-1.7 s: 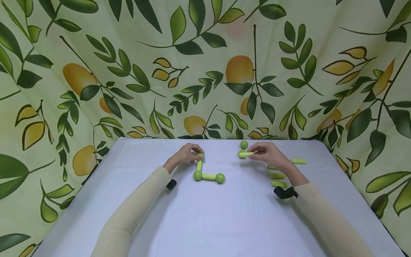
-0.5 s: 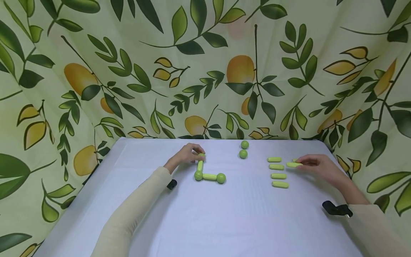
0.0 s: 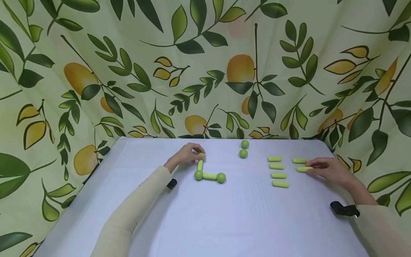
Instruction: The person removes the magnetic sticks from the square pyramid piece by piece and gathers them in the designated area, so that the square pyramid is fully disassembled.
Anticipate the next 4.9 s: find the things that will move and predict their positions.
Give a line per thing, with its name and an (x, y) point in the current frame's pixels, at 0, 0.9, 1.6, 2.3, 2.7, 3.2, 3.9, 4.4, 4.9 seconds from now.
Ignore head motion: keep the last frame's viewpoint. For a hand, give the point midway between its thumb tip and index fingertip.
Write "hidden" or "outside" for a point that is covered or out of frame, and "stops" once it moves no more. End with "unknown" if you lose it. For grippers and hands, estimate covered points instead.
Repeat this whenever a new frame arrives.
green magnetic ball: (202, 156) (202, 156) (202, 156) (202, 156) (204, 157) (206, 158) (209, 162) (210, 164) (209, 165)
green magnetic ball: (198, 175) (198, 175) (198, 175) (198, 175) (196, 175) (193, 174) (190, 168) (189, 167) (189, 165)
light green magnetic stick: (209, 176) (209, 176) (209, 176) (209, 177) (206, 179) (201, 179) (192, 177) (189, 177) (186, 176)
green magnetic ball: (221, 177) (221, 177) (221, 177) (220, 179) (217, 183) (211, 186) (195, 188) (188, 188) (184, 186)
left hand: (206, 157) (206, 157) (206, 157) (206, 157) (207, 157) (209, 158) (210, 162) (209, 164) (199, 168)
right hand: (310, 170) (310, 168) (287, 155) (261, 155) (250, 155) (239, 158) (229, 160) (224, 160) (213, 164)

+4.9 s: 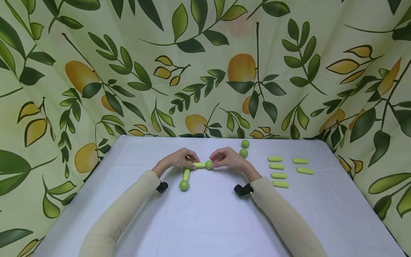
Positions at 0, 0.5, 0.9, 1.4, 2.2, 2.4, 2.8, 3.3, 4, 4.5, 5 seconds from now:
green magnetic ball: (209, 165) (210, 164) (210, 164) (213, 165) (233, 161) (239, 160) (248, 158) (255, 158) (251, 160) stops
left hand: (199, 167) (197, 164) (197, 165) (196, 164) (195, 163) stops
right hand: (213, 164) (208, 166) (208, 166) (210, 166) (232, 162) (239, 161) (249, 158) (256, 159) stops

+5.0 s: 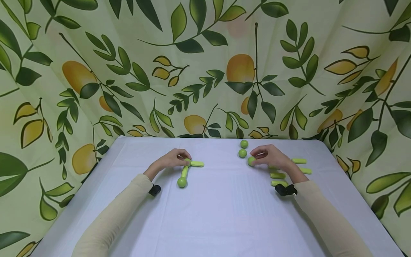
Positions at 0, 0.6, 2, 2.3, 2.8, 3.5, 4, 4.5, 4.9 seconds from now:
light green magnetic stick: (197, 164) (197, 164) (198, 164) (199, 165) (199, 165) (199, 165) (200, 166) (204, 166) (210, 164)
right hand: (254, 160) (257, 154) (221, 165) (213, 165) (205, 165) (202, 167) (203, 167) (207, 167) (214, 165)

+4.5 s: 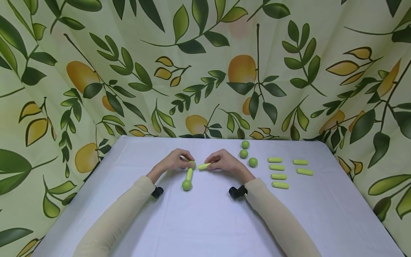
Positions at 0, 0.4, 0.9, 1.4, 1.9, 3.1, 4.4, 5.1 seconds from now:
light green magnetic stick: (205, 166) (211, 165) (223, 164) (233, 165) (257, 165) (307, 181) stops
right hand: (208, 167) (215, 166) (228, 165) (239, 166) (263, 167) (314, 182) (293, 165) (267, 159)

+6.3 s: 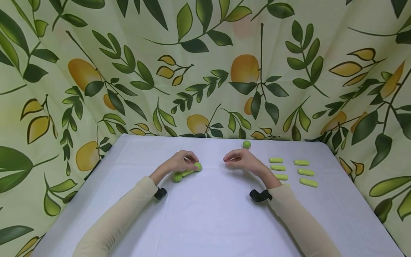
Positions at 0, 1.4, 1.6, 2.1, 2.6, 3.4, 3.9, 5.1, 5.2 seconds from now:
green magnetic ball: (197, 167) (200, 172) (200, 172) (200, 172) (201, 172) (215, 169) (225, 169) (246, 170) (248, 171)
left hand: (199, 167) (185, 173) stops
right hand: (227, 164) (198, 174) (198, 175) (197, 175) (198, 174) (213, 170) (224, 170) (247, 172) (249, 172)

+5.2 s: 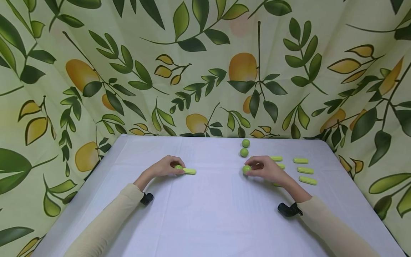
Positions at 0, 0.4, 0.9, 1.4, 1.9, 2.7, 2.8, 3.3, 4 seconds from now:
right hand: (248, 171) (251, 172) (252, 172) (251, 173) (255, 171) (250, 164) (246, 164) (228, 164) (211, 163)

